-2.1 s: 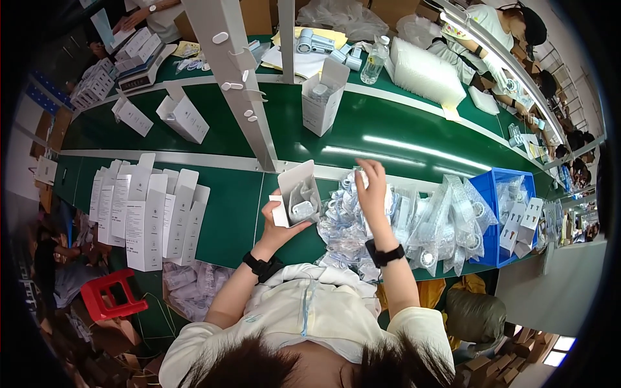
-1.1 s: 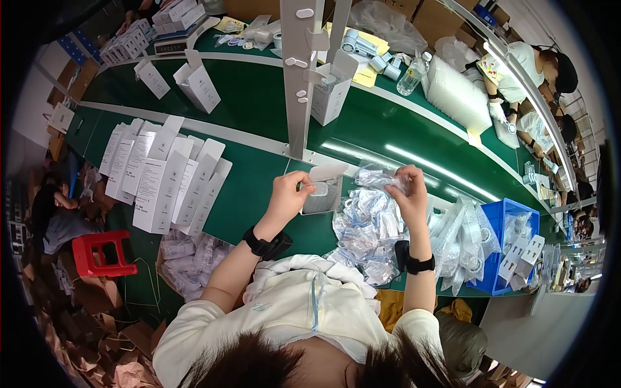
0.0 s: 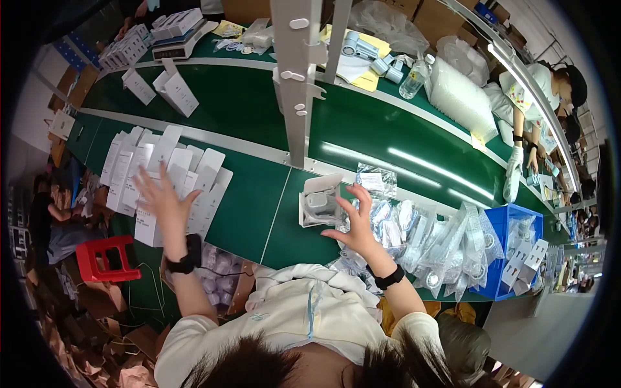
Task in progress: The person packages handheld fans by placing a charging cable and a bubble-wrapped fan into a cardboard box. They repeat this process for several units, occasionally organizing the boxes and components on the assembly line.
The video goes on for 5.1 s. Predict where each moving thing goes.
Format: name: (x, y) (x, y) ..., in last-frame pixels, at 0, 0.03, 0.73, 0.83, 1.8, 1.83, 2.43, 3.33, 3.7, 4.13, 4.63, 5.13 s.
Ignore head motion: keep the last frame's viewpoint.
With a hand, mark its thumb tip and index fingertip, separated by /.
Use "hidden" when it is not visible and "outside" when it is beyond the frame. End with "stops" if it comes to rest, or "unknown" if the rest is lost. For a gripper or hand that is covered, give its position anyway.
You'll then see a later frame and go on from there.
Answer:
white cardboard box: (320, 202) (320, 202) (435, 133) (331, 89) stops
white cardboard box: (153, 211) (153, 211) (314, 220) (300, 226) (337, 195) (338, 194) (320, 205) (317, 197) (318, 195) (393, 138) (323, 116) (323, 116)
white cardboard box: hidden hidden hidden hidden hidden hidden (178, 195) (178, 195) (178, 194) (308, 215) (308, 217) (345, 187)
bubble-wrapped handheld fan: (319, 204) (319, 204) (436, 129) (330, 87) (330, 87) (330, 87) (330, 87) (330, 87) (330, 87) (330, 87) (330, 87) hidden
bubble-wrapped handheld fan: hidden hidden hidden hidden (424, 202) (411, 198) (322, 210) (313, 207) (325, 196) (404, 130) (377, 115) (377, 115)
bubble-wrapped handheld fan: hidden hidden (508, 182) (508, 182) (508, 182) (508, 182) (508, 182) (508, 182) (508, 182) (508, 182) (450, 165) (442, 155)
bagged charging cable: (376, 179) (376, 179) (376, 179) (376, 179) hidden hidden (367, 180) (315, 201) (323, 203) hidden hidden hidden
left hand: (206, 192)/(184, 164) (187, 199)/(163, 168) (305, 243)/(303, 199) (298, 233)/(290, 192) (343, 222)/(325, 191) (342, 222)/(323, 192) (317, 226)/(312, 205) (292, 198)/(286, 180) (196, 219)/(180, 182) (303, 242)/(297, 200) (314, 224)/(313, 194) (349, 208)/(339, 174)
right hand: (322, 228)/(326, 195) (320, 229)/(329, 191) (412, 153)/(443, 139) (425, 174)/(447, 163) (395, 190)/(420, 173) (380, 189)/(405, 170) (378, 186)/(378, 169) (311, 238)/(305, 213) (317, 221)/(347, 174) (382, 158)/(418, 130) (437, 182)/(446, 167) (437, 151)/(448, 145)

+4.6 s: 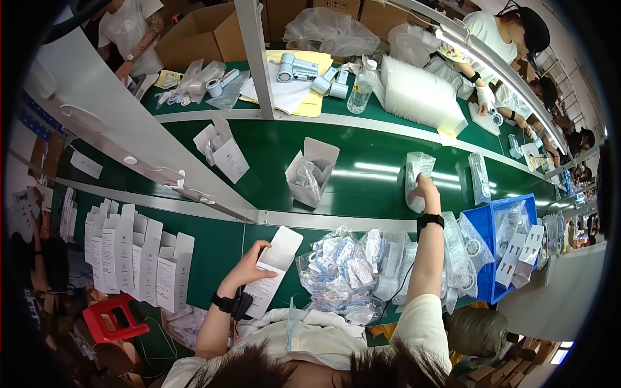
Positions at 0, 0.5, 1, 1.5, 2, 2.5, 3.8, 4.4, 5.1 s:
white cardboard box: (271, 272) (300, 237) (282, 253) (278, 258) (280, 250) (283, 249) (339, 157) stops
white cardboard box: (173, 277) (173, 277) (173, 277) (173, 277) (173, 277) (173, 277) (277, 281) (282, 245) (263, 256)
bubble-wrapped handheld fan: (418, 180) (394, 193) (235, 373) (251, 324) (228, 331) (230, 327) (323, 158) stops
bubble-wrapped handheld fan: (479, 178) (479, 178) (479, 178) (479, 178) (479, 178) (479, 178) (415, 169) (314, 217) (256, 271)
bagged charging cable: hidden hidden hidden hidden (346, 247) (276, 263) hidden hidden hidden
left hand: (278, 277)/(273, 245) (309, 257)/(289, 227) (304, 262)/(274, 254) (285, 283)/(256, 267) (268, 268)/(261, 262) (263, 263)/(259, 258) (278, 292)/(274, 260) (295, 256)/(268, 236) (277, 275)/(245, 253)
right hand: (411, 195)/(419, 175) (397, 174)/(412, 160) (284, 259)/(291, 240) (358, 234)/(362, 216) (363, 249)/(363, 247) (280, 288)/(271, 275) (412, 168)/(426, 154) (327, 212)/(361, 185) (355, 260)/(364, 241)

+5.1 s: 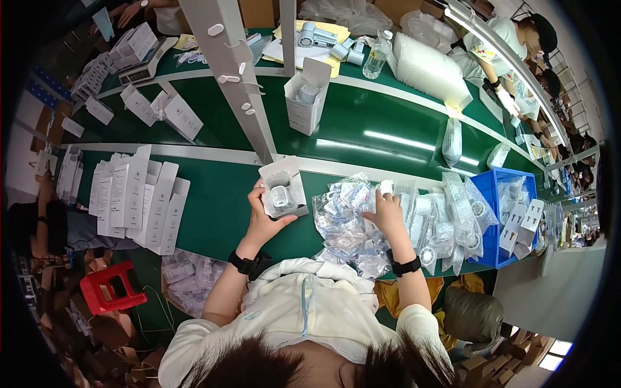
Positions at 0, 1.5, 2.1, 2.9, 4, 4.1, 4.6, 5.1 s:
white cardboard box: (283, 189) (287, 188) (282, 188) (294, 83) stops
white cardboard box: hidden hidden hidden hidden (285, 227) (285, 223) (304, 184) (296, 186)
bubble-wrapped handheld fan: (280, 195) (282, 193) (280, 193) (295, 78) (295, 78) (295, 78) (295, 78) hidden
bubble-wrapped handheld fan: (452, 141) (452, 141) (452, 141) (452, 141) (368, 121) (369, 122) (361, 149) (311, 187)
bagged charging cable: hidden (318, 193) (289, 195) (296, 182) hidden hidden hidden hidden
left hand: (294, 214)/(265, 187) (288, 192)/(281, 189) (278, 189)/(276, 182) (246, 193)/(232, 174) (279, 235)/(258, 199) (282, 221)/(265, 187) (305, 200)/(295, 164) (314, 212)/(286, 193)
right hand: (367, 209)/(376, 190) (327, 199)/(330, 186) (302, 212)/(295, 204) (302, 213)/(300, 188) (370, 118)/(389, 107) (368, 121)/(385, 110) (374, 144)/(384, 130) (323, 193)/(319, 176)

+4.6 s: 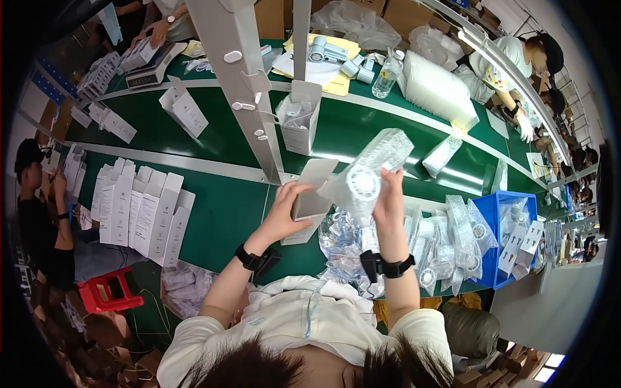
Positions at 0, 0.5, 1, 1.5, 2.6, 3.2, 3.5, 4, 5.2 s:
white cardboard box: (309, 202) (304, 206) (308, 216) (307, 213) (167, 105) stops
stack of white boxes: (142, 210) (142, 210) (142, 210) (142, 210) (142, 210) (176, 212) (180, 213) (186, 213) (186, 213)
bubble-wrapped handheld fan: (369, 175) (330, 223) (309, 235) (300, 239) hidden hidden hidden hidden hidden
bubble-wrapped handheld fan: (441, 155) (441, 155) (441, 155) (441, 155) (441, 155) (387, 139) (364, 134) (333, 127) (338, 241)
bagged charging cable: hidden hidden (389, 217) (302, 231) hidden hidden hidden hidden hidden
left hand: (310, 222)/(302, 186) (318, 234)/(292, 215) (303, 232)/(297, 222) (300, 214)/(292, 213) (97, 217)/(90, 219) (121, 203)/(118, 200) (132, 209)/(128, 204) (159, 239)/(147, 218) (309, 237)/(287, 198)
right hand: (382, 170)/(392, 155) (330, 217)/(327, 201) (398, 209)/(395, 203) (325, 237)/(320, 231) (359, 133)/(380, 118) (231, 226)/(242, 215) (219, 220)/(236, 209) (340, 118)/(365, 117) (342, 223)/(338, 201)

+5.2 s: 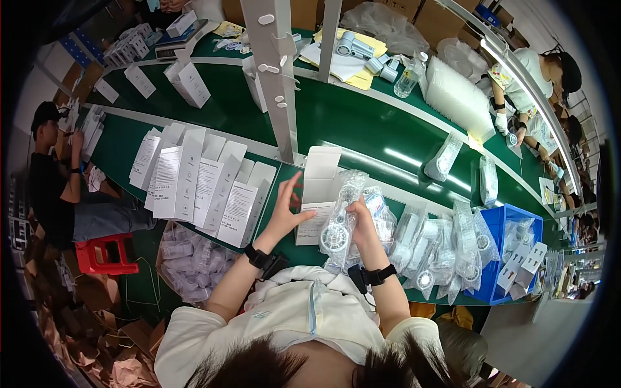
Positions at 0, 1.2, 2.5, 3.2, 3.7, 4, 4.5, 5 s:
white cardboard box: (316, 197) (305, 184) (314, 189) (313, 186) (310, 175) (381, 106) (315, 100) (315, 100)
white cardboard box: (243, 209) (243, 209) (243, 209) (243, 209) (252, 206) (277, 214) (295, 208) (326, 181)
bubble-wrapped handheld fan: (343, 218) (312, 189) (313, 191) (310, 188) (312, 177) (381, 107) (363, 99) (363, 99)
bubble-wrapped handheld fan: (443, 157) (424, 146) (395, 191) stops
bubble-wrapped handheld fan: (488, 180) (488, 180) (488, 180) (488, 180) (488, 180) (488, 180) (411, 144) (383, 160)
bagged charging cable: hidden hidden (358, 200) (311, 194) (316, 188) hidden hidden hidden
left hand: (314, 216)/(298, 175) (305, 209)/(286, 194) (307, 189)/(304, 186) (303, 189)/(301, 181) (259, 226)/(261, 198) (275, 221)/(268, 188) (293, 216)/(291, 183) (331, 201)/(317, 171)
right hand: (348, 208)/(347, 187) (405, 156)/(414, 142) (387, 204)/(379, 200) (312, 221)/(305, 208) (309, 206)/(327, 157) (358, 136)/(384, 109) (397, 146)/(413, 126) (404, 139)/(410, 134)

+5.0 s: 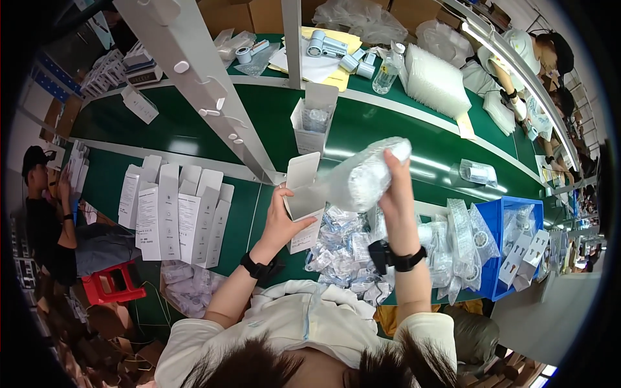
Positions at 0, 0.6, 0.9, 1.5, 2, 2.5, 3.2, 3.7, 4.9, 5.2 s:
white cardboard box: (305, 204) (287, 214) (285, 228) (292, 226) (288, 224) (287, 224) (334, 121) stops
white cardboard box: hidden (195, 229) (195, 229) (195, 229) (195, 229) (215, 222) (277, 241) (290, 209) (283, 213) (279, 228)
bubble-wrapped handheld fan: (361, 178) (284, 237) (273, 252) (277, 249) (274, 243) (284, 229) (331, 123) (331, 123) (331, 123) hidden
bubble-wrapped handheld fan: (477, 173) (477, 173) (477, 173) (477, 173) (477, 173) (477, 173) (477, 173) (406, 157) (263, 252) (273, 256)
bagged charging cable: hidden hidden (343, 212) (287, 239) (288, 228) (293, 234) hidden hidden hidden hidden
left hand: (314, 222)/(294, 193) (302, 236)/(271, 223) (292, 243)/(276, 224) (281, 225)/(277, 222) (271, 222)/(269, 216) (228, 231)/(213, 203) (279, 241)/(268, 211) (291, 230)/(275, 188) (300, 236)/(268, 215) (288, 247)/(269, 223)
right hand: (383, 152)/(391, 141) (335, 209)/(344, 192) (347, 213)/(351, 203) (302, 248)/(287, 243) (283, 254)/(274, 242) (297, 241)/(308, 197) (391, 156)/(389, 126) (404, 154)/(409, 135) (296, 226)/(287, 205) (342, 209)/(344, 192)

